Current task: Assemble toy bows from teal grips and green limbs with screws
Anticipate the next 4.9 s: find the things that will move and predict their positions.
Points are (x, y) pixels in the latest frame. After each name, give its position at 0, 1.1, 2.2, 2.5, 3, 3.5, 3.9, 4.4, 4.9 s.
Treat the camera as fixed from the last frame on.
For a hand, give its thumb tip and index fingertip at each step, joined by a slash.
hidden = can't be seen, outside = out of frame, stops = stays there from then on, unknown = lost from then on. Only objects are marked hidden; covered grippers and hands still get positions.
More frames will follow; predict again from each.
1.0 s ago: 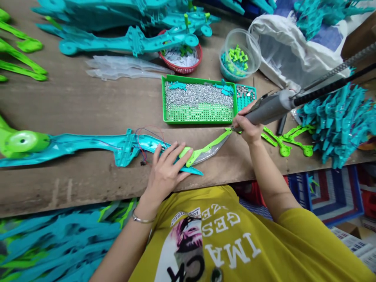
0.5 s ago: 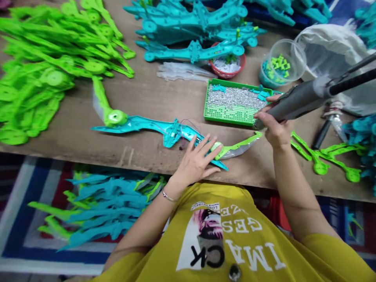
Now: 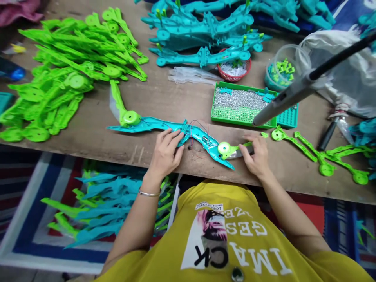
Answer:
teal toy bow with green limbs: (185, 132) (229, 148) (229, 146) (230, 147) (229, 145) (230, 147) (230, 149) (229, 147) (228, 146)
left hand: (183, 147)/(186, 134) (224, 142)/(233, 138) (233, 146)/(231, 147) (230, 143)/(229, 144) (236, 149)/(235, 149) (233, 143)/(235, 141) (233, 143)/(243, 144) (236, 141)/(236, 142) (233, 145)/(235, 134)
right hand: (241, 146)/(243, 141) (240, 161)/(232, 155) (244, 144)/(243, 142) (248, 149)/(245, 142) (241, 139)/(233, 137) (241, 145)/(240, 145) (244, 149)/(238, 146) (247, 140)/(242, 139) (236, 141)/(232, 140)

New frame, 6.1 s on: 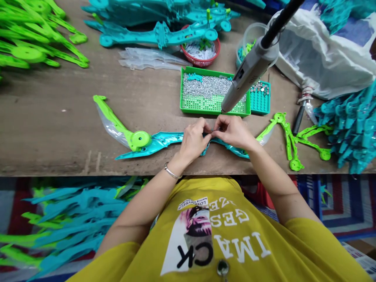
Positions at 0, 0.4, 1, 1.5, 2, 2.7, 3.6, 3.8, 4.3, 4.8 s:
left hand: (210, 134)/(210, 130) (211, 134)/(211, 120) (213, 135)/(213, 123) (208, 137)/(210, 135) (209, 143)/(213, 135) (213, 152)/(214, 137) (212, 149)/(213, 137) stops
right hand: (215, 134)/(216, 133) (216, 134)/(215, 140) (214, 128)/(214, 125) (219, 133)/(213, 133) (215, 131)/(209, 132) (221, 132)/(215, 133) (218, 130)/(212, 130) (215, 131)/(206, 130) (211, 131)/(209, 133) (213, 133)/(210, 134)

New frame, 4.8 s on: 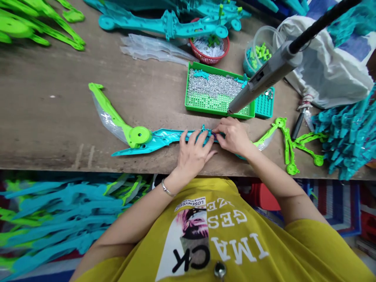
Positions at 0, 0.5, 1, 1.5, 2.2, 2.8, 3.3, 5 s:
left hand: (214, 149)/(213, 137) (214, 150)/(214, 137) (215, 150)/(214, 137) (214, 152)/(218, 141) (210, 154)/(221, 140) (212, 151)/(220, 138) (212, 151)/(219, 138) (208, 152)/(217, 142)
right hand: (217, 133)/(213, 134) (211, 129)/(209, 128) (215, 134)/(217, 131) (215, 134)/(217, 131) (234, 143)/(232, 142) (234, 140)/(232, 136) (237, 144)/(234, 139) unknown

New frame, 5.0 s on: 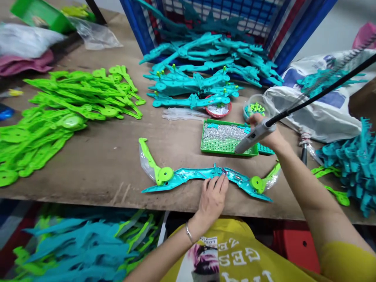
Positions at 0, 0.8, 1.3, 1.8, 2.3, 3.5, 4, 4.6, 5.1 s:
teal toy bow with green limbs: (215, 172) (217, 173) (216, 172) (215, 169) (212, 179) (209, 175) (217, 174) stops
teal bow grip cover shell: (193, 101) (204, 95) outside (298, 192) (269, 182) (112, 186) (138, 173) (231, 170) (226, 169)
left hand: (220, 188)/(227, 178) (224, 189)/(228, 178) (222, 187)/(229, 176) (222, 189)/(224, 185) (221, 188)/(223, 182) (224, 192)/(229, 185) (225, 191)/(230, 181) stops

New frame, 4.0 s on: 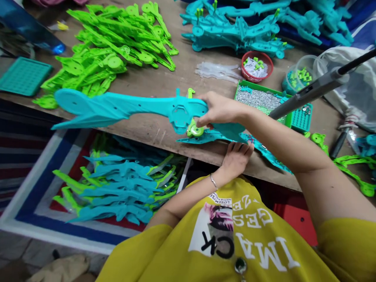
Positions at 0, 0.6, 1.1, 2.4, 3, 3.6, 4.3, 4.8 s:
teal bow grip cover shell: (180, 113) (260, 134) (254, 132) (244, 141) (244, 141) stops
left hand: (246, 155)/(252, 147) (245, 153)/(252, 146) (245, 153)/(253, 145) (197, 136)/(194, 126) (246, 138)/(244, 129) (257, 144)/(251, 137) (274, 144)/(253, 147) (272, 145)/(254, 146)
right hand: (199, 129)/(198, 118) (266, 144)/(258, 129) (261, 143)/(254, 125) (249, 148)/(243, 131) (244, 157)/(242, 160) (241, 144)/(240, 147) (315, 161)/(302, 168) (285, 160)/(281, 161)

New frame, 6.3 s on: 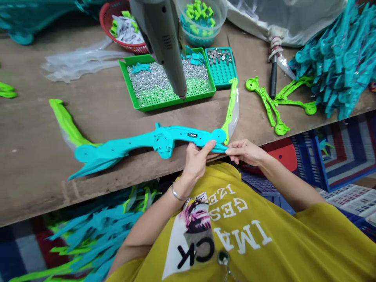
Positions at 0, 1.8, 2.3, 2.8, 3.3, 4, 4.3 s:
teal toy bow with green limbs: (163, 143) (168, 137) (172, 138) (167, 142) (167, 144) (145, 156) (144, 155)
teal bow grip cover shell: (163, 140) (167, 134) (170, 135) (166, 140) (165, 141) (142, 152) (142, 152)
right hand: (224, 152)/(229, 156) (113, 143)/(136, 133) (130, 140)/(149, 132) (126, 143)/(154, 135) (105, 154)/(135, 145) (109, 165)/(144, 161) (110, 167)/(142, 163)

